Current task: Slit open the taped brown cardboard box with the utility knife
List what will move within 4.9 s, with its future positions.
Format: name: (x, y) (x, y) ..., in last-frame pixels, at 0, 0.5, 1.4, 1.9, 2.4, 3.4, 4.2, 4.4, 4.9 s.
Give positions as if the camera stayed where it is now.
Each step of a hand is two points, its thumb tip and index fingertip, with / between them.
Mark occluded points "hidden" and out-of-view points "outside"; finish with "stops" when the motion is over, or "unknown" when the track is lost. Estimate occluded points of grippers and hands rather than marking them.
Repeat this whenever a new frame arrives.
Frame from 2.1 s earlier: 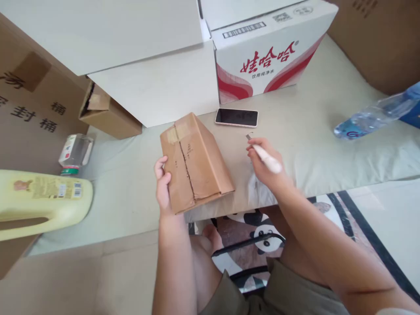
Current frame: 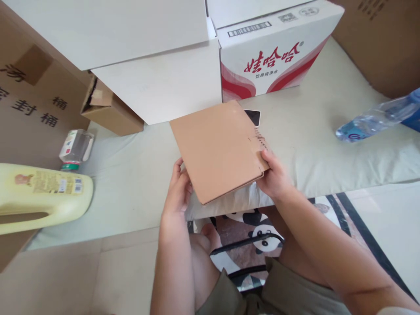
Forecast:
brown cardboard box: (219, 151) (138, 134) (194, 131) (195, 131) (197, 131) (200, 132) (204, 133) (203, 135) (189, 132)
white utility knife: hidden (247, 161) (239, 177) (229, 165) (224, 173) (224, 183) (226, 183) (220, 190) (217, 193)
left hand: (194, 167)/(189, 159) (152, 181)/(123, 188) (188, 176)/(181, 173) (190, 177)/(183, 173) (193, 177)/(185, 175) (194, 177)/(188, 175) (198, 177)/(194, 179) (197, 176)/(190, 186) (192, 176)/(186, 186)
right hand: (260, 148)/(248, 147) (246, 162)/(247, 153) (253, 187)/(234, 187) (238, 184)/(219, 178) (227, 194)/(213, 167) (231, 192)/(216, 161) (229, 189)/(215, 165) (224, 198)/(205, 176) (222, 200)/(203, 184)

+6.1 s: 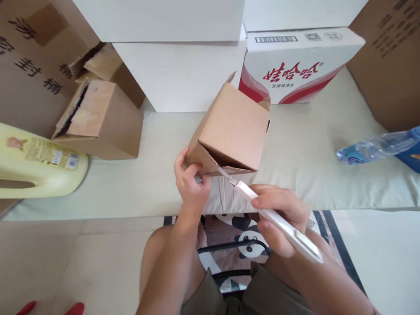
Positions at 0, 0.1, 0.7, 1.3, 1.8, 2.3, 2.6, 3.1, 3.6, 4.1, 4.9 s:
brown cardboard box: (230, 133) (230, 132) (235, 135) (234, 135) (240, 137) (239, 136) (240, 136) (239, 135) (237, 137) (236, 136) (240, 138)
white utility knife: (272, 216) (271, 219) (275, 217) (277, 241) (270, 227) (267, 222) (283, 243) (288, 244) (318, 243) (310, 228) (306, 226)
left hand: (199, 172)/(201, 171) (200, 172)/(200, 167) (203, 173)/(205, 165) (206, 173)/(207, 167) (208, 173)/(212, 166) (208, 171)/(211, 165) (208, 172)/(211, 166) (206, 172)/(214, 165) (205, 173)/(210, 165) (204, 174)/(209, 166) (205, 173)/(213, 169)
right hand: (261, 220)/(250, 214) (257, 222)/(253, 216) (250, 203)/(239, 205) (244, 217)/(234, 212) (255, 212)/(237, 208) (241, 200)/(237, 203) (245, 216)/(242, 214) (247, 211)/(240, 210) (271, 222)/(265, 216) (256, 212)/(253, 203) (256, 209)/(251, 202)

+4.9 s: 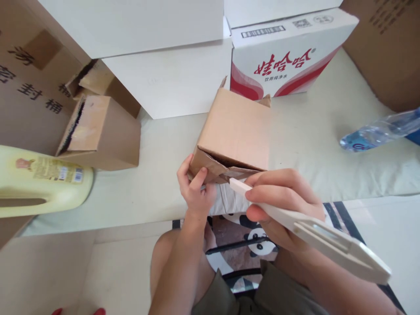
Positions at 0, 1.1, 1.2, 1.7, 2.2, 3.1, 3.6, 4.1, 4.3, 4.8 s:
brown cardboard box: (233, 137) (231, 136) (232, 137) (233, 136) (236, 135) (234, 135) (235, 135) (221, 138) (214, 140) (219, 140)
white utility knife: (299, 225) (283, 215) (285, 215) (290, 213) (311, 205) (307, 230) (319, 203) (330, 177) (324, 177) (318, 207)
left hand: (203, 175)/(208, 171) (207, 176)/(205, 171) (209, 176)/(206, 172) (209, 176)/(208, 171) (211, 177)/(210, 170) (206, 179)/(206, 166) (204, 178)/(206, 164) (192, 178)/(183, 161) (190, 176)/(177, 160) (195, 175)/(179, 159)
right hand: (247, 210)/(243, 203) (245, 209)/(238, 202) (244, 206)/(238, 202) (246, 206)/(240, 200) (259, 202)/(252, 192) (263, 219)/(256, 212) unknown

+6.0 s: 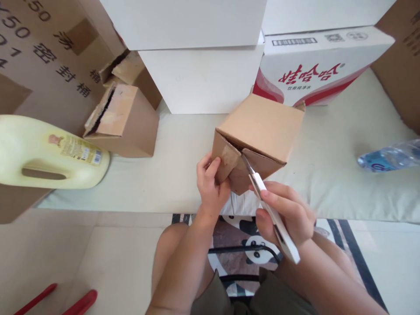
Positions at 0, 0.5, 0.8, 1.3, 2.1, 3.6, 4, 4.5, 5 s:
brown cardboard box: (255, 141) (253, 132) (236, 133) (207, 135) (233, 147) (210, 151) (198, 160) (213, 128) (219, 159)
white utility knife: (270, 210) (278, 214) (303, 217) (285, 159) hidden (269, 155) stops
left hand: (219, 175)/(219, 158) (221, 174)/(223, 177) (207, 163)/(205, 166) (187, 158)/(183, 155) (190, 154)/(195, 152) (161, 159)/(177, 153) (165, 153)/(177, 150) (143, 157)/(166, 137) (175, 153)/(175, 151)
right hand: (258, 206)/(255, 194) (264, 198)/(253, 199) (315, 204)/(283, 197) (281, 161)/(292, 148) (267, 164)/(266, 159) (291, 154)/(282, 161) (273, 157)/(274, 150) (272, 161)/(270, 160) (253, 178)/(255, 171)

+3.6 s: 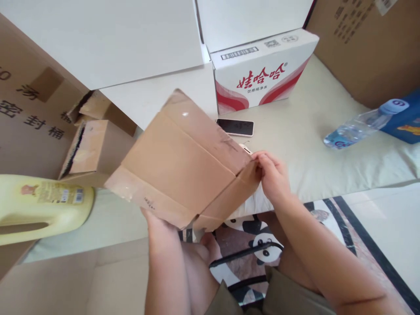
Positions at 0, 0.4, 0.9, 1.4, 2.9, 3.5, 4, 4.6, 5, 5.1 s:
brown cardboard box: (185, 166) (180, 176) (181, 146) (196, 172) (210, 167) hidden outside hidden hidden hidden
small cardboard box with black scribbles: (95, 152) (95, 152) (95, 152) (95, 152) (95, 152) (95, 152) (95, 152) (95, 152) (109, 156) (108, 155)
left hand: (141, 184)/(157, 175) (142, 178)/(154, 172) (115, 190)/(139, 164) (154, 175)/(155, 173) (173, 178)/(172, 184) (196, 185)/(195, 173) (195, 185)/(195, 174) (194, 188)/(194, 177) (115, 169)/(94, 153) (117, 174)/(97, 156)
right hand: (256, 154)/(252, 161) (243, 159)/(247, 151) (242, 164)/(243, 161) (229, 183)/(232, 175) (236, 186)/(239, 181) outside (368, 66)/(366, 65) (257, 185)/(255, 173) stops

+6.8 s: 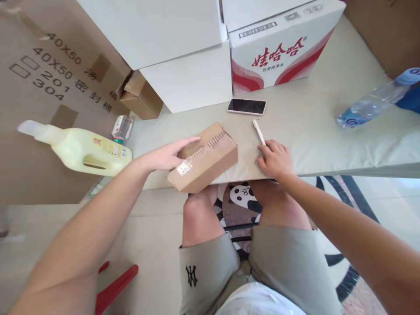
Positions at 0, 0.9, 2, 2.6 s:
small cardboard box with black scribbles: (205, 158) (211, 156) (211, 140) (206, 139)
left hand: (192, 164)/(198, 137) (210, 174)/(206, 141) (189, 148)/(204, 145) (195, 146)/(209, 146)

